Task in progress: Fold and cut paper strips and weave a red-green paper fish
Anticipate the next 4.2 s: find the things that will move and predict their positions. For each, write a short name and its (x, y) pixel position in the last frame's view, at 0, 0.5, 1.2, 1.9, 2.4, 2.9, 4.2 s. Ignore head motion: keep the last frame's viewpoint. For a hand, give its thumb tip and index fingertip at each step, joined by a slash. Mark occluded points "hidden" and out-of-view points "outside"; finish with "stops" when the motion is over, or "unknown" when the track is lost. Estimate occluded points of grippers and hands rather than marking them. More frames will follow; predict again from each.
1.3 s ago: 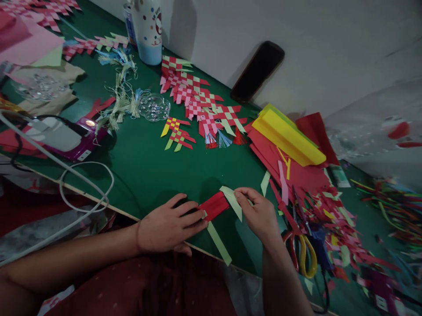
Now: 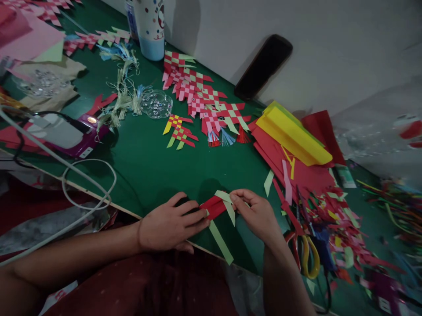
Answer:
folded light green paper strip: (228, 203) (224, 205) (251, 196) (252, 196) (252, 196) (252, 196) (250, 192)
left hand: (196, 251)/(209, 222) (195, 251)/(209, 223) (195, 252)/(210, 223) (194, 257)/(211, 225) (190, 243)/(205, 224) (197, 262)/(210, 228) (196, 256)/(212, 220)
right hand: (232, 194)/(230, 199) (228, 197)/(225, 201) (257, 193)/(256, 187) (217, 216)/(209, 208) (217, 220)/(212, 209) (217, 220)/(211, 210) (255, 196)/(256, 183)

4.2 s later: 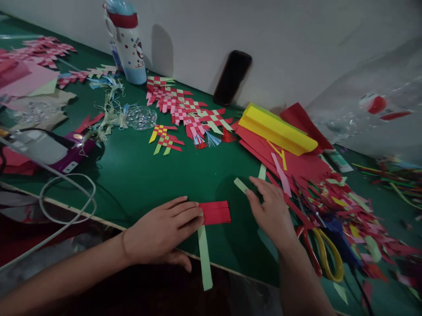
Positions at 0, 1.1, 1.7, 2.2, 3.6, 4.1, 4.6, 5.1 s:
red paper strips woven with a long green strip: (212, 213) (211, 215) (211, 212) (206, 212) (206, 234) (206, 234) (200, 237) (204, 233)
left hand: (193, 267)/(206, 221) (190, 267)/(207, 221) (193, 269)/(205, 217) (193, 264)/(205, 215) (181, 259)/(200, 243) (193, 251)/(203, 239) (192, 244)/(197, 247) (196, 237)/(199, 239)
right hand: (248, 190)/(247, 177) (247, 188)/(244, 189) (241, 193)/(240, 184) (209, 218)/(205, 206) (201, 267)/(190, 257) (209, 254)/(200, 243) (206, 241)/(206, 225) (211, 247)/(208, 239)

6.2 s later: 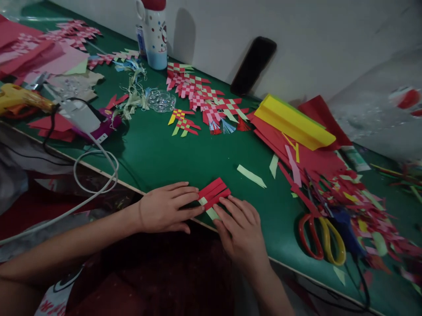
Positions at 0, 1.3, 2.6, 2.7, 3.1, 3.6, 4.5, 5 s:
right hand: (218, 217)/(214, 207) (221, 218)/(215, 206) (219, 198)/(213, 188) (220, 200)/(215, 193) (219, 219)/(215, 216) stops

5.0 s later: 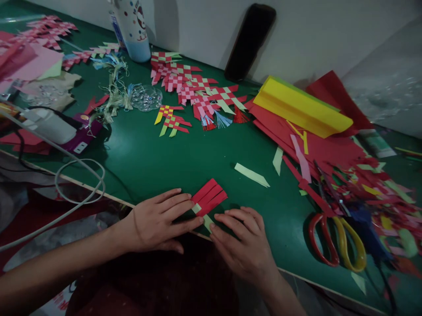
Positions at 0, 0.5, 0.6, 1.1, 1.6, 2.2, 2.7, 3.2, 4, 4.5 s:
left hand: (185, 251)/(203, 220) (186, 248)/(199, 209) (185, 247)/(199, 210) (185, 249)/(199, 212) (185, 250)/(200, 214) (184, 249)/(199, 215) (185, 248)/(200, 215) (185, 246)/(199, 215) (184, 245)/(200, 217) (184, 245)/(201, 220)
right hand: (215, 231)/(209, 228) (214, 231)/(210, 228) (214, 231)/(209, 229) (214, 232)/(209, 229) (223, 219)/(215, 211) (223, 212)/(215, 204) (217, 189)/(218, 183) (215, 192)/(214, 191) (217, 190)/(215, 181) (211, 205)/(210, 204)

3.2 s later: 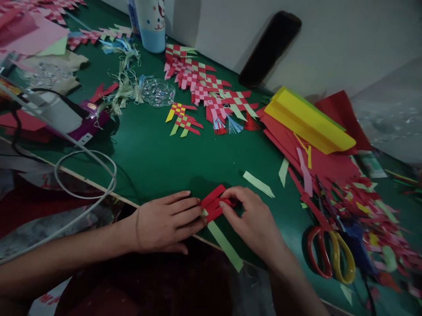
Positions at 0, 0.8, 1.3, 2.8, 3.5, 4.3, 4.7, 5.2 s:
folded light green paper strip: (258, 184) (258, 184) (258, 184) (257, 183) (238, 203) (235, 190) (233, 190) (235, 193)
left hand: (190, 252)/(207, 222) (189, 251)/(207, 224) (189, 251)/(208, 227) (190, 250)/(210, 225) (190, 243)/(209, 224) (192, 227)/(207, 222) stops
right hand: (224, 200)/(222, 198) (227, 198)/(226, 188) (219, 213)/(218, 211) (262, 187)/(259, 174) (238, 188)/(236, 189) (233, 177)/(231, 180) (232, 177)/(230, 181) (232, 178)/(232, 185)

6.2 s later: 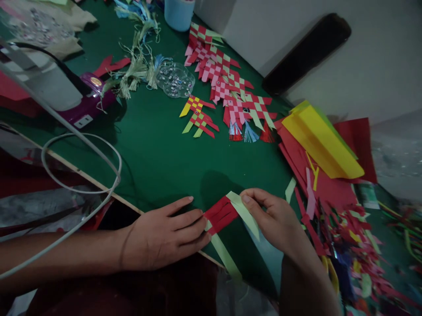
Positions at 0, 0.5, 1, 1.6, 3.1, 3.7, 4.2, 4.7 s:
red paper strips woven with a long green strip: (218, 217) (218, 217) (217, 217) (218, 216) (207, 222) (221, 216) stops
folded light green paper strip: (243, 212) (238, 210) (235, 209) (242, 209) (244, 185) (244, 186) (248, 191) (251, 219)
right hand: (244, 195)/(241, 203) (241, 197)/(238, 204) (237, 198)/(235, 202) (246, 194)/(243, 198) (215, 221)/(208, 225) (249, 196)/(244, 190) (252, 193)/(253, 193) (256, 209)/(253, 209)

